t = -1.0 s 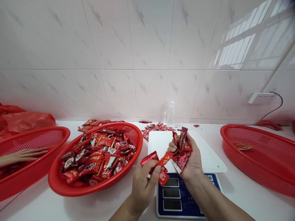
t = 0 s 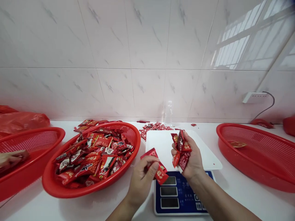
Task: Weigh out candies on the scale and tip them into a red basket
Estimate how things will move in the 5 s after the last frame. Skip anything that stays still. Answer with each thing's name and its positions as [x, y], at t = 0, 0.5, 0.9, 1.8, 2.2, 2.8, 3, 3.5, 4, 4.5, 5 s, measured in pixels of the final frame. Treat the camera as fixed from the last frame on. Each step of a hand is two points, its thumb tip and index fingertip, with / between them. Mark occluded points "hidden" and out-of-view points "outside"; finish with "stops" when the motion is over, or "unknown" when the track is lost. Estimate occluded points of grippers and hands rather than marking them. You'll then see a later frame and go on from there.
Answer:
bunch of red candy packets: [181, 150] [189, 152] [189, 154] [169, 141] [175, 142] [172, 146] [160, 145] [22, 133] [22, 149] [22, 165] [22, 165]
orange-red candy packet: [161, 175] [153, 167] [155, 170] hidden hidden hidden hidden [169, 164] stops
red candy packet with white lettering: [151, 157] [150, 152] [149, 154] [158, 151] [163, 149] stops
left hand: [157, 162]/[159, 163] [152, 154]/[143, 141] [152, 154]/[145, 143] unknown
right hand: [184, 132]/[179, 139] [194, 135]/[189, 141] [194, 138]/[188, 143] [168, 140]/[165, 141] [179, 142]/[180, 124] [189, 136]/[178, 127] [189, 140]/[178, 129] [193, 136]/[182, 130] [189, 139]/[180, 135] [185, 141]/[182, 133] [182, 142]/[177, 131]

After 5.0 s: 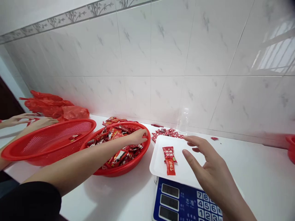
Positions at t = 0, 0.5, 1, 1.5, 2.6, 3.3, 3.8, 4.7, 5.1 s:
handful of dark red candies: hidden hidden hidden [137, 131] [164, 163] stops
left hand: [148, 141]/[148, 139] [143, 149]/[143, 146] [139, 149]/[139, 144] [142, 136]/[142, 135] [153, 150]/[159, 137] [178, 150]/[179, 147] [154, 134]/[154, 133] [142, 140]/[142, 138] [137, 129]/[136, 128]
right hand: [186, 150]/[183, 138] [181, 155]/[176, 143] [180, 156]/[176, 145] [179, 156]/[175, 146] [177, 167]/[166, 155] [180, 155]/[171, 145] [176, 161]/[170, 148] stops

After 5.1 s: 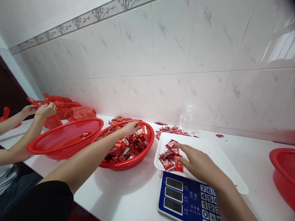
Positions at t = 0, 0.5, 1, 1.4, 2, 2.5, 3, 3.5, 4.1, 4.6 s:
handful of dark red candies: [168, 158] [168, 158] [168, 158] [168, 158] [168, 158] [168, 158] [168, 158] [168, 152] [220, 138] hidden
red candy packet with cartoon face: [141, 130] [169, 139] [181, 152] [183, 137] [179, 145] [175, 144] stops
red candy packet: hidden hidden [166, 134] [167, 130] [170, 135] [171, 146] [171, 146] hidden hidden hidden
small red candy: hidden hidden [155, 128] [154, 124] [156, 125] [158, 125] [146, 121] [143, 121] [142, 122] [145, 122]
left hand: [141, 127]/[140, 126] [168, 130]/[166, 132] [161, 128]/[164, 129] [163, 125]/[161, 123] [168, 130]/[165, 127] [164, 126]/[166, 128] [153, 121]/[157, 120] [149, 122]/[154, 121] [148, 122]/[152, 120] [152, 123]/[156, 120]
right hand: [180, 156]/[174, 143] [177, 143]/[177, 131] [187, 149]/[181, 143] [190, 139]/[186, 133] [184, 141]/[180, 135] [180, 148]/[175, 137] [172, 151]/[176, 136] [166, 159]/[163, 147] [212, 138]/[216, 133] [287, 167]/[293, 165]

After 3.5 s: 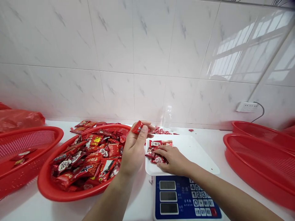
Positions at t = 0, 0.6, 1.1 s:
handful of dark red candies: [158, 157] [200, 134] hidden
right hand: [159, 165]/[153, 152] [196, 135]/[197, 130] [238, 148]/[239, 146]

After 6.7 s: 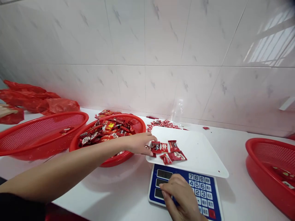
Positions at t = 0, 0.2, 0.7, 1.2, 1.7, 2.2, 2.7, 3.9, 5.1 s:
handful of red wrapped candies: [165, 149] [166, 149] [172, 151] [169, 153] [164, 150] stops
left hand: [153, 155]/[159, 144] [153, 154]/[162, 145] [173, 148]/[173, 138] [175, 161]/[178, 154] [134, 147]/[137, 139] [138, 143]/[138, 141] [137, 126]/[135, 126] [136, 144]/[137, 139] [145, 120]/[144, 120]

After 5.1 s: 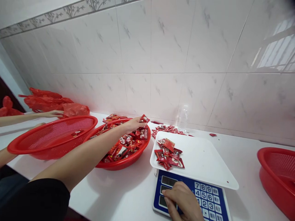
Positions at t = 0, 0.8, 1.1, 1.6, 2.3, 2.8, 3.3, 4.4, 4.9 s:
handful of red wrapped candies: [169, 156] [169, 156] [169, 156] [169, 156] [169, 156] [169, 156] [164, 153] [188, 143] [282, 164]
dark red candy packet: [145, 119] [162, 129] [164, 151] [157, 151] [148, 151] [147, 149] [147, 150] [149, 150] [150, 150]
left hand: [151, 125]/[149, 124] [169, 134]/[167, 133] [172, 156]/[172, 156] [165, 177]/[171, 172] [150, 155]/[148, 144] [150, 153]/[148, 143] [150, 153]/[148, 143] [151, 154]/[149, 143] [152, 155]/[150, 144]
right hand: [168, 198]/[162, 197] [168, 198]/[162, 195] [178, 188]/[183, 173] [186, 175]/[184, 165] [178, 143]/[175, 140] [156, 143]/[156, 141] [159, 164]/[159, 144] [185, 130]/[184, 133] [267, 154]/[275, 160]

